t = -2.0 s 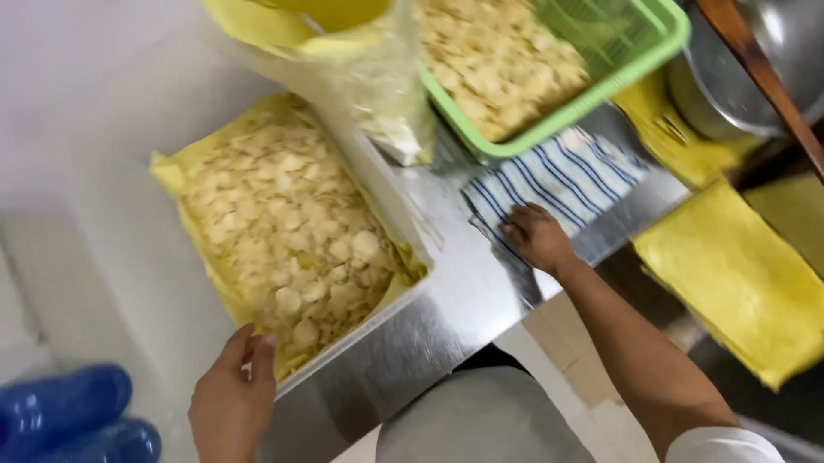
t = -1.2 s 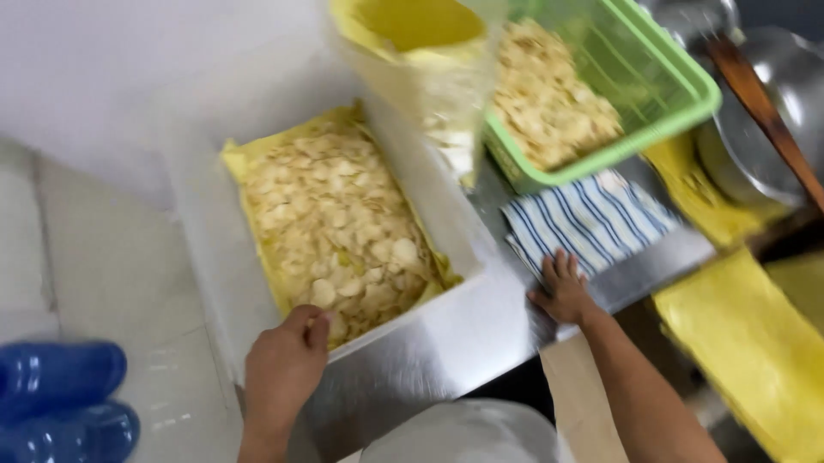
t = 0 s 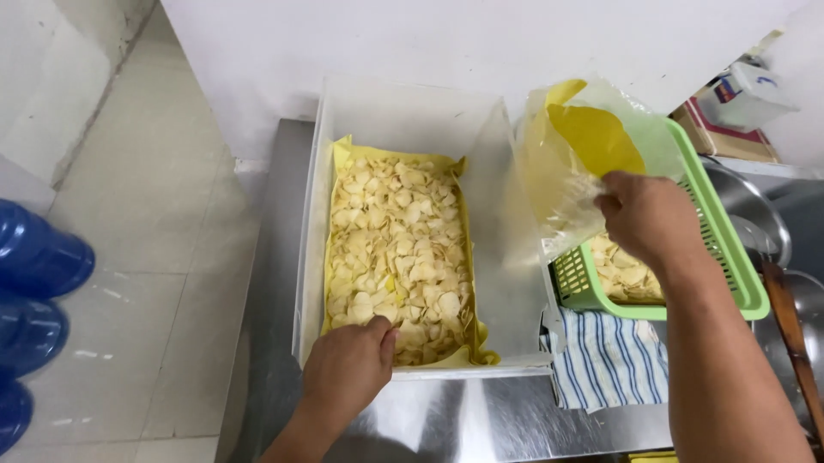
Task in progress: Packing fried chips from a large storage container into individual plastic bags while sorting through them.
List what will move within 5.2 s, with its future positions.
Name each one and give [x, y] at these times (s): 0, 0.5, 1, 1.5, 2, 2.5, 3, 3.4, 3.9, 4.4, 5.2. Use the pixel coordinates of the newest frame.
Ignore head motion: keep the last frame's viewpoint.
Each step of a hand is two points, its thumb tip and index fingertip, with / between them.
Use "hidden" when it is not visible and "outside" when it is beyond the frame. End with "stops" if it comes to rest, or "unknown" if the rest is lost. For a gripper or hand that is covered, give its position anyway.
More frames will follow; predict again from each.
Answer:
clear plastic bag lined with yellow paper: [586, 167] [594, 236] stops
handful of fried chips: hidden hidden hidden hidden hidden [409, 268] [410, 263] [413, 252] [411, 250] [423, 211] [627, 221]
left hand: [393, 334]/[384, 340] [400, 355]/[389, 359] [422, 234]/[411, 213] [384, 271]/[355, 257] [399, 280]/[367, 257] [407, 284]/[375, 262] [409, 284]/[380, 248] [416, 266]/[390, 241] [418, 266]/[396, 243] [435, 221]/[407, 184] [626, 202]/[600, 141]
right hand: [603, 196]/[598, 197] [603, 294]/[623, 238] [437, 249]/[438, 223] [420, 281]/[435, 246] [413, 288]/[433, 263] [414, 293]/[426, 256] [412, 297]/[429, 248] [417, 283]/[433, 243] [407, 286]/[426, 243] [415, 249]/[440, 193] [627, 252]/[657, 171]

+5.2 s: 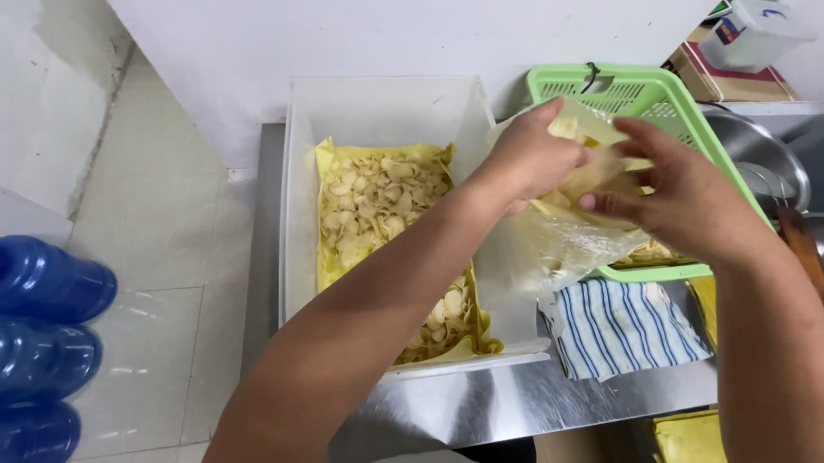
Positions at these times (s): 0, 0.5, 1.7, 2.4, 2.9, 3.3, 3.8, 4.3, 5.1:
clear plastic bag lined with yellow paper: [577, 212] [577, 193] stops
handful of fried chips: hidden hidden hidden [399, 298] [403, 296] [405, 277] [421, 127] [648, 100] hidden
left hand: [581, 154]/[554, 95] [520, 189]/[517, 219] [373, 286]/[357, 292] [381, 254]/[378, 282] [386, 257]/[382, 276] [389, 240]/[383, 256] [401, 91]/[404, 117] [652, 18]/[639, 61] [499, 74]/[503, 72]
right hand: [585, 205]/[613, 118] [598, 169]/[575, 133] [417, 275]/[444, 269] [398, 261]/[427, 272] [397, 266]/[423, 268] [404, 254]/[425, 250] [413, 125]/[425, 107] [678, 45]/[688, 18] [546, 154]/[550, 129]

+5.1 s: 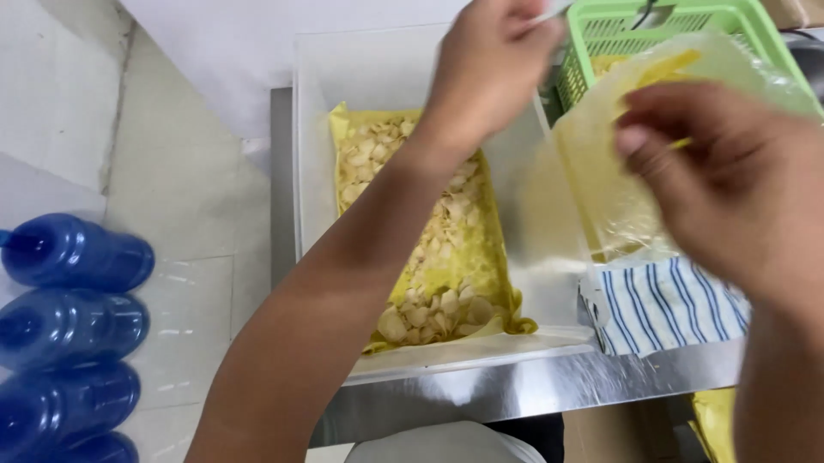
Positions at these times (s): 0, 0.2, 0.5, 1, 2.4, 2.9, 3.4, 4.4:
handful of fried chips: hidden hidden hidden hidden [416, 178] [418, 179] [415, 130] hidden
left hand: [555, 27]/[558, 22] [431, 138]/[408, 136] [381, 202]/[354, 204] [408, 182]/[371, 192] [432, 197]/[394, 162] [429, 204]/[402, 171] [423, 160]/[393, 106] [732, 160]/[714, 100]
right hand: [620, 139]/[626, 104] [451, 202]/[447, 168] [444, 200]/[460, 174] [428, 184]/[458, 174] [425, 203]/[426, 179] [419, 200]/[433, 182] [417, 145]/[447, 120] [728, 153]/[721, 117]

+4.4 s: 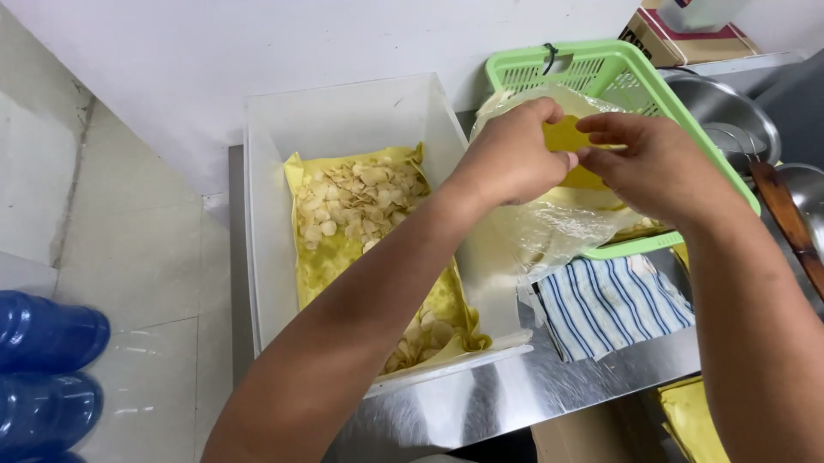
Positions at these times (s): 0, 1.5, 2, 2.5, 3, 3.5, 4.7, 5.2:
handful of fried chips: hidden hidden hidden hidden hidden [361, 248] [369, 234] [351, 101]
left hand: [575, 155]/[562, 114] [324, 160]/[304, 170] [335, 167]/[328, 178] [352, 223]/[341, 223] [346, 240]/[325, 253] [353, 226]/[333, 248] [382, 250]/[350, 228] [371, 143]/[333, 75]
right hand: [580, 152]/[576, 128] [382, 155]/[404, 146] [369, 182]/[376, 163] [388, 238]/[391, 223] [379, 243]/[396, 231] [362, 249]/[385, 237] [381, 263]/[383, 215] [367, 169]/[374, 74]

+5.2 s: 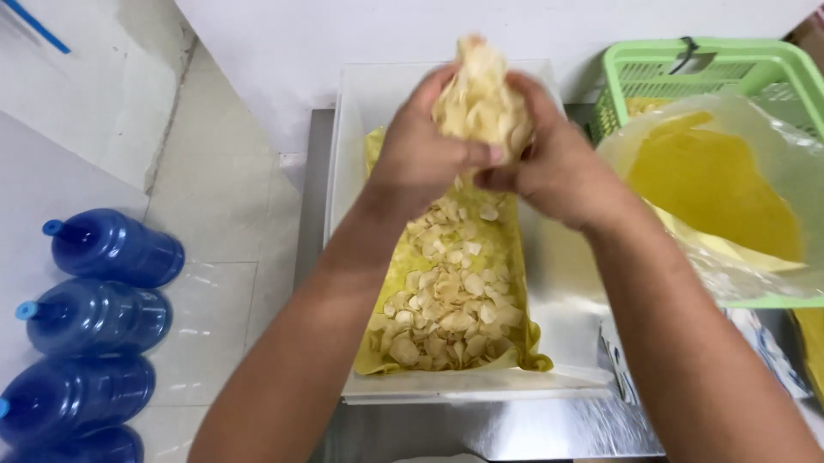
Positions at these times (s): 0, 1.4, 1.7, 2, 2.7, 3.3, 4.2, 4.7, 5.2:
handful of fried chips: hidden hidden hidden hidden hidden hidden [440, 294] [443, 292] [444, 260]
left hand: [496, 158]/[464, 71] [424, 160]/[405, 156] [406, 199]/[384, 199] [434, 209]/[424, 217] [445, 196]/[437, 179] [432, 259]/[426, 245] [436, 241]/[403, 267] [438, 250]/[414, 268] [435, 231]/[419, 238]
right hand: [484, 185]/[510, 75] [461, 215]/[462, 178] [465, 213]/[478, 193] [452, 217]/[455, 212] [446, 207]/[451, 191] [455, 267]/[455, 256] [439, 262]/[462, 261] [432, 270]/[457, 261] [442, 257]/[458, 229]

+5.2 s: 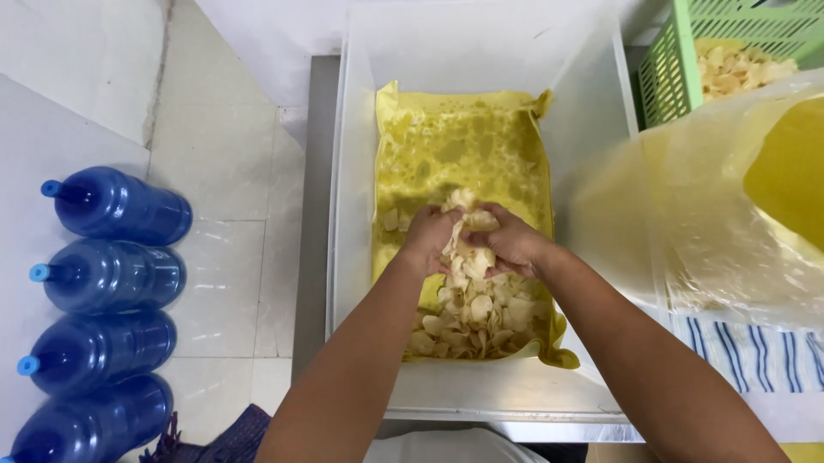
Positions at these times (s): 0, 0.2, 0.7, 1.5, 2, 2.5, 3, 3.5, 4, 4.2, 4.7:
clear plastic bag lined with yellow paper: [721, 206] [721, 206] [721, 206] [808, 219] [782, 163] [721, 196] stops
handful of fried chips: [469, 242] [474, 194] [768, 39] hidden hidden hidden hidden hidden hidden hidden hidden
handful of fried chips: hidden hidden hidden hidden hidden hidden hidden [471, 314] [467, 308] [466, 299] [486, 229]
left hand: [460, 210]/[440, 214] [468, 160]/[448, 158] outside outside [791, 156]/[739, 191] [706, 161]/[769, 178] [448, 272]/[437, 265] [462, 282]/[444, 296] [469, 258]/[452, 276] [464, 259]/[469, 280] [477, 192]/[467, 201]
right hand: [468, 240]/[485, 205] [470, 204]/[496, 154] outside outside outside outside [496, 275]/[508, 256] [467, 284]/[500, 293] [473, 270]/[500, 280] [461, 267]/[486, 265] [486, 211]/[506, 198]

